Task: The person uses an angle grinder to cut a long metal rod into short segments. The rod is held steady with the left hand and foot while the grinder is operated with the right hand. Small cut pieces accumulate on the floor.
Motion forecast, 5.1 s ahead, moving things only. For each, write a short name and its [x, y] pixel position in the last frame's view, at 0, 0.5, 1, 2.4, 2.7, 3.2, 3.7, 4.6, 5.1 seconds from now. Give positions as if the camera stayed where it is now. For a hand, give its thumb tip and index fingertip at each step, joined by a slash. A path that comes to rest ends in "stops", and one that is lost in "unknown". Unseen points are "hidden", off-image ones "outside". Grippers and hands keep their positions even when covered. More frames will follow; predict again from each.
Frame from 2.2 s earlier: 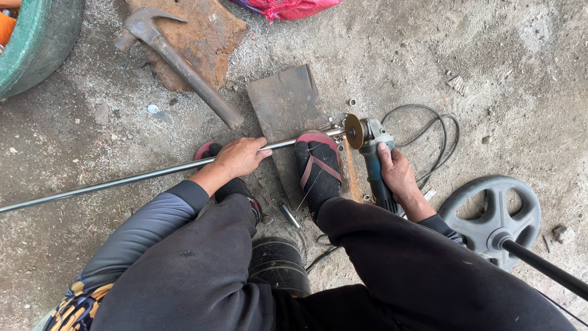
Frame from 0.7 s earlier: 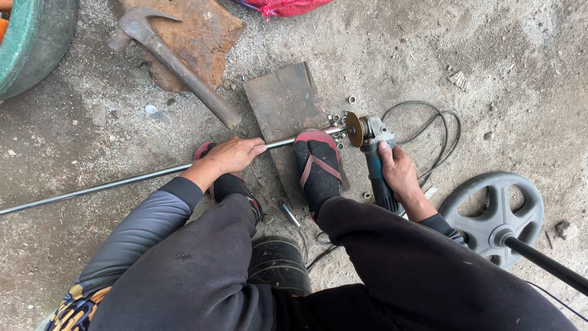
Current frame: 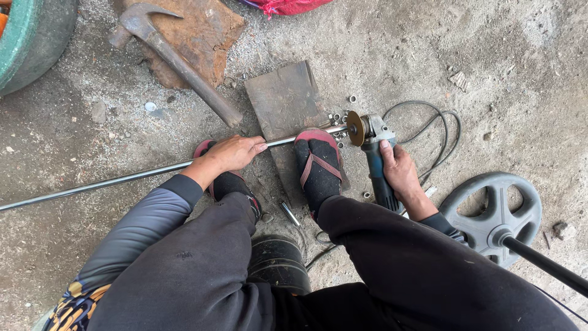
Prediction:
left hand: [266, 145]/[265, 143] [266, 147]/[260, 149] [267, 148]/[254, 151] [266, 153]/[257, 145] [266, 154]/[255, 145] [266, 153]/[254, 151] [267, 153]/[254, 150] stops

